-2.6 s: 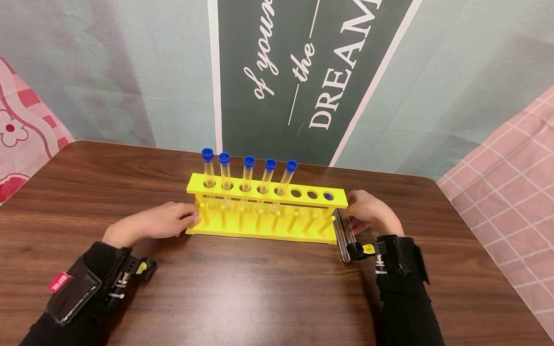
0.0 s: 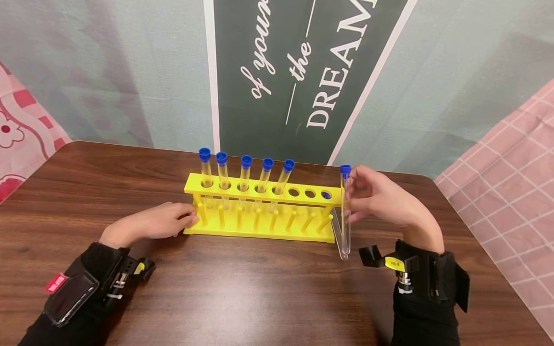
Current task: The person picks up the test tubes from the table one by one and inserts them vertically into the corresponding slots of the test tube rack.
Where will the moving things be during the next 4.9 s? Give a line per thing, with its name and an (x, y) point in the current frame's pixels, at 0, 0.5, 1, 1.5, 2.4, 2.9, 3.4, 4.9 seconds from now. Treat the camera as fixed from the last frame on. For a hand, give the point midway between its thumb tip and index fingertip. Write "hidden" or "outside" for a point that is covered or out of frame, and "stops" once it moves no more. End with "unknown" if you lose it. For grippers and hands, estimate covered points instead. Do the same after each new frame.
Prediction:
clear test tube with blue cap: (345, 210) (330, 209) (325, 211) (322, 211) (319, 210) (309, 209) (307, 206) (307, 194)
right hand: (353, 198) (339, 199) (333, 204) (329, 206) (325, 206) (316, 205) (312, 203) (312, 188)

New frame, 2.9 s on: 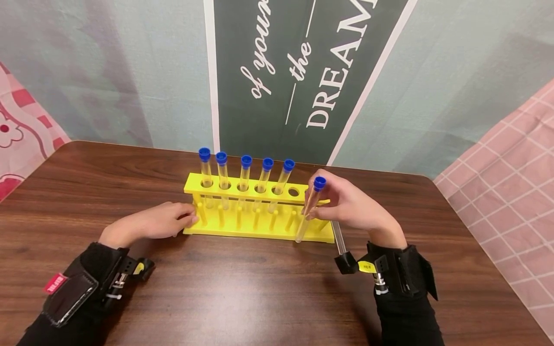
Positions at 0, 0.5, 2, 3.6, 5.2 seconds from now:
clear test tube with blue cap: (309, 209) (307, 206) (307, 194) (311, 160) (303, 174)
right hand: (316, 205) (312, 203) (312, 188) (318, 150) (311, 166)

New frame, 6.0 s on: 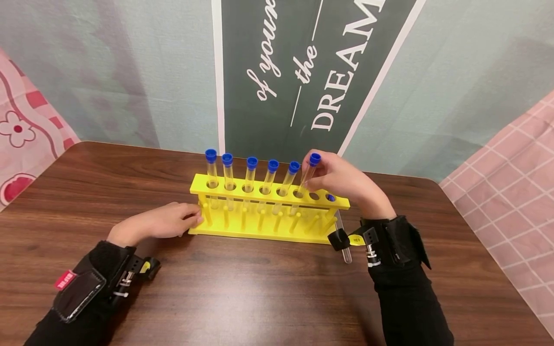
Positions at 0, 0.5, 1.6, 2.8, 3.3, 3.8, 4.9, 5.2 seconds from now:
right hand: (310, 180) (309, 184) (308, 188) (322, 196) (335, 201) (347, 198) (363, 194) (357, 199)

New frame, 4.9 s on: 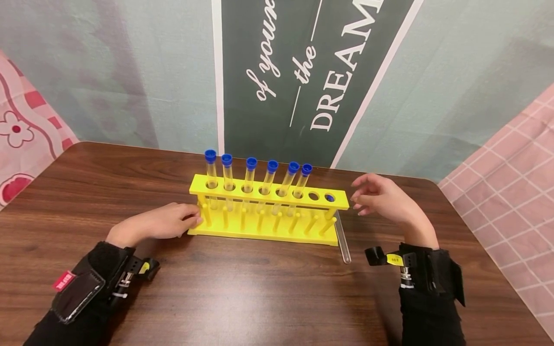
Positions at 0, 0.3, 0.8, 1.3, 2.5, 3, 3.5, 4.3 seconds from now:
right hand: (361, 193) (355, 199) (351, 203) (344, 207) (337, 211) (337, 216) (338, 218) (349, 212)

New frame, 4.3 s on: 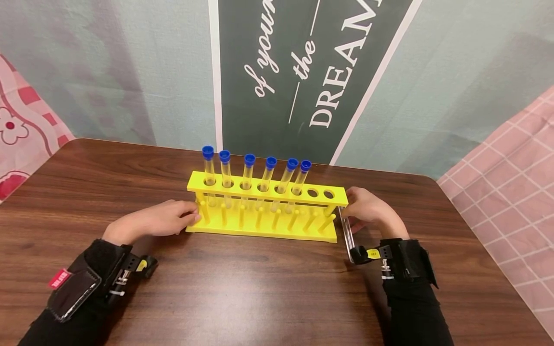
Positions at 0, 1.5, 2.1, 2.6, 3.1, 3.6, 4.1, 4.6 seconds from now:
clear test tube with blue cap: (346, 225) (358, 215) (352, 213) (339, 215) (327, 221) (319, 222) (315, 218) (313, 218)
right hand: (348, 210) (364, 200) (358, 201) (345, 206) (333, 213) (323, 218) (321, 216) (319, 215)

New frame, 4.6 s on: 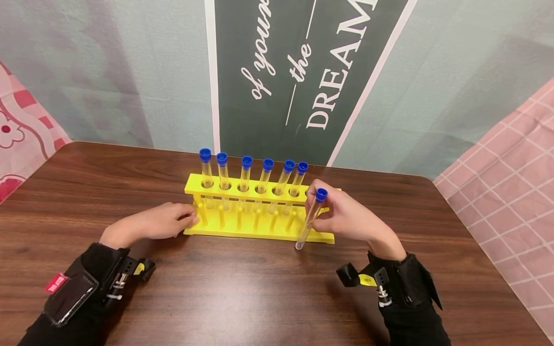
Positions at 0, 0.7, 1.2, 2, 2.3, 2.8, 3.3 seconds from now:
clear test tube with blue cap: (310, 219) (309, 219) (311, 218) (317, 216) (325, 208) (329, 200) (331, 191)
right hand: (316, 216) (314, 217) (315, 215) (321, 215) (328, 208) (333, 199) (335, 189)

